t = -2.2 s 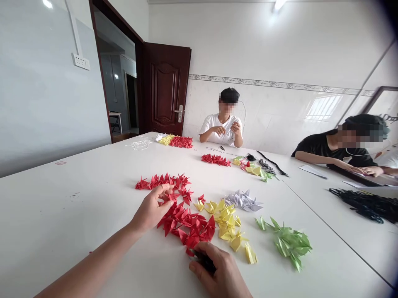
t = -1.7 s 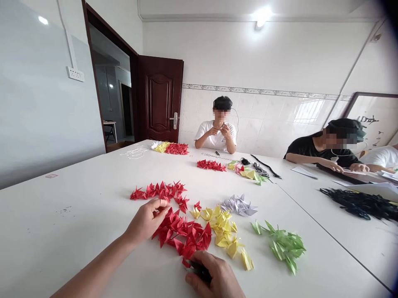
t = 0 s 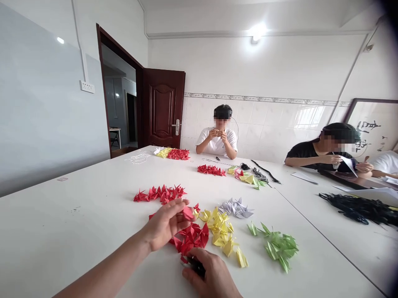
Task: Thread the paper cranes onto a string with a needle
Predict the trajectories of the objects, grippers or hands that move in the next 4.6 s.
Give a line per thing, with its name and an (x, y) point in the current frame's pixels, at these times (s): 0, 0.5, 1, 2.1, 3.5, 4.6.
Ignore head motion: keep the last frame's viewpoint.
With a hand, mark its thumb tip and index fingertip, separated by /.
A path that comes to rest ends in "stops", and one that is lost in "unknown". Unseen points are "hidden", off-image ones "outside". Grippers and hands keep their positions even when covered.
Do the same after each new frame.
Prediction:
red paper crane: (188, 214) (190, 217) (196, 229) (194, 220) (191, 219) (191, 216)
left hand: (184, 203)/(187, 203) (185, 209)/(192, 212) (194, 235)/(198, 219) (195, 226)/(195, 215) (194, 221)/(195, 214) (193, 219)/(195, 213)

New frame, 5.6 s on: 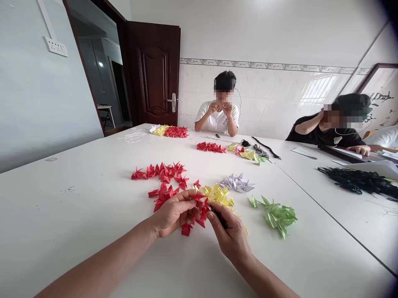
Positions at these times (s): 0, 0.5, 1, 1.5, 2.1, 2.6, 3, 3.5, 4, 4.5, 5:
black thread snips: (218, 217) (216, 215) (215, 216) (209, 219) (202, 231) (204, 228) (190, 214) (177, 241) (186, 223) (200, 215) (203, 214)
red paper crane: (199, 201) (201, 205) (201, 204) (190, 180) (180, 188) hidden hidden hidden hidden hidden hidden
red paper crane: (137, 175) (137, 175) (137, 175) (137, 175) (137, 175) (137, 175) (137, 175) (133, 173) (137, 161) (188, 194) (191, 199)
left hand: (199, 203)/(201, 196) (202, 207)/(206, 204) (202, 204)/(205, 201) (188, 185)/(186, 184) (179, 189)/(184, 187) (158, 176)/(163, 175) (126, 180)/(128, 168) (134, 175)/(134, 169) (143, 163)/(140, 156) (184, 196)/(186, 182) (186, 203)/(193, 190)
right hand: (210, 213)/(206, 205) (207, 215)/(202, 207) (206, 214)/(199, 209) (198, 219)/(196, 209) (192, 232)/(190, 224) (194, 228)/(192, 222) (182, 212)/(182, 208) (172, 244)/(170, 234) (179, 228)/(177, 218) (192, 214)/(189, 206) (193, 210)/(192, 203)

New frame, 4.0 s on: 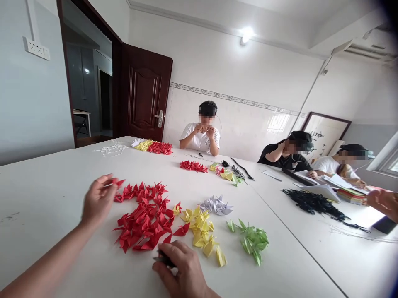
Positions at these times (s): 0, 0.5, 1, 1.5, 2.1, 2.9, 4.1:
black thread snips: (165, 259) (181, 248) (184, 246) (186, 245) (194, 249) (188, 243) (191, 236)
red paper crane: (118, 183) (170, 222) (173, 228) (174, 231) (169, 233) (169, 234) (173, 233)
left hand: (124, 186)/(121, 177) (166, 225)/(169, 208) (167, 234)/(176, 218) (169, 233)/(177, 217) (162, 234)/(175, 236) (170, 237)/(178, 223) (171, 233)/(176, 234)
right hand: (157, 267)/(156, 253) (173, 247)/(170, 237) (174, 242)/(174, 233) (181, 236)/(175, 249) (197, 224)/(185, 221) (172, 241)/(171, 236) (185, 230)/(175, 239)

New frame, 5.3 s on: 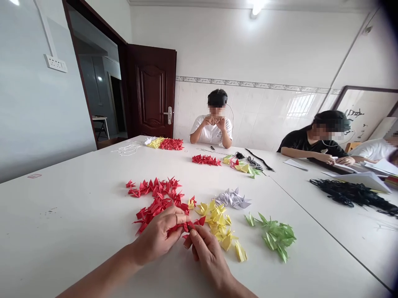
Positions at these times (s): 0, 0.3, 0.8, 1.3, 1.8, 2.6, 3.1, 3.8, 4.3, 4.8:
black thread snips: (192, 234) (196, 247) (200, 252) (200, 253) (201, 252) (188, 250) (186, 251) (183, 246) stops
red paper crane: (185, 226) (187, 226) (188, 226) (187, 228) (188, 226) (155, 192) hidden hidden hidden hidden
red paper crane: (134, 193) (134, 193) (134, 193) (134, 193) (134, 193) (134, 193) (138, 193) (149, 193) (160, 197) (166, 205)
left hand: (180, 224)/(193, 221) (181, 225)/(193, 222) (182, 224)/(194, 222) (183, 224)/(195, 223) (181, 224)/(195, 222) (158, 200)/(161, 188) (136, 193)/(136, 190) (155, 193)/(155, 192) (164, 199)/(163, 199) (168, 208)/(168, 210)
right hand: (192, 227)/(187, 242) (191, 226)/(189, 243) (191, 226)/(193, 243) (191, 226)/(194, 245) (191, 226)/(192, 246) (181, 240)/(177, 240) (181, 241)/(176, 243) (176, 245)/(174, 251) stops

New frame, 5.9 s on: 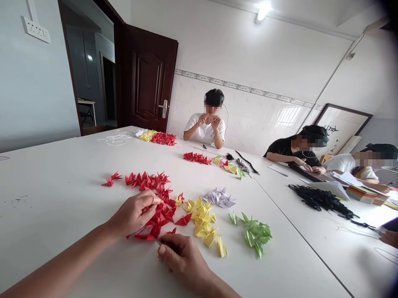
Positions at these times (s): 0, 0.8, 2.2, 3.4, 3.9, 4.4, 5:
black thread snips: (167, 245) (167, 248) (167, 249) (180, 232) stops
red paper crane: (157, 204) (156, 198) (156, 202) (165, 208) (169, 222) (171, 225) (170, 226)
left hand: (156, 206)/(163, 209) (154, 203)/(159, 197) (157, 204)/(161, 203) (162, 212)/(170, 208) (166, 222)/(177, 221) stops
right hand: (159, 249)/(156, 256) (158, 251)/(157, 257) (158, 251)/(158, 260) (172, 232)/(170, 226) (172, 233)/(170, 239) (174, 231)/(175, 247) (174, 234)/(175, 248)

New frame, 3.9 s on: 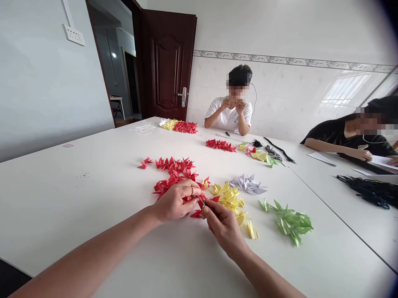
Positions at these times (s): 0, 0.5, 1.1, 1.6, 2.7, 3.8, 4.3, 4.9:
black thread snips: (206, 207) (208, 208) (208, 207) (210, 211) (204, 219) (201, 221) (203, 220) (223, 209)
red paper crane: (200, 197) (201, 200) (201, 200) (201, 199) (162, 168) hidden hidden hidden
red paper crane: (142, 166) (142, 166) (142, 166) (142, 166) (142, 166) (147, 165) (145, 163) (207, 199)
left hand: (196, 198)/(205, 198) (197, 199)/(207, 198) (197, 198)/(208, 199) (196, 199)/(207, 201) (161, 168)/(163, 166) (151, 168)/(150, 160) (148, 163)/(151, 161) (200, 203)/(210, 198)
right hand: (202, 207)/(200, 213) (204, 206)/(205, 219) (204, 208)/(205, 221) (203, 208)/(202, 220) (195, 220)/(192, 213) (193, 221)/(190, 215) (194, 221)/(191, 216) (208, 205)/(207, 204)

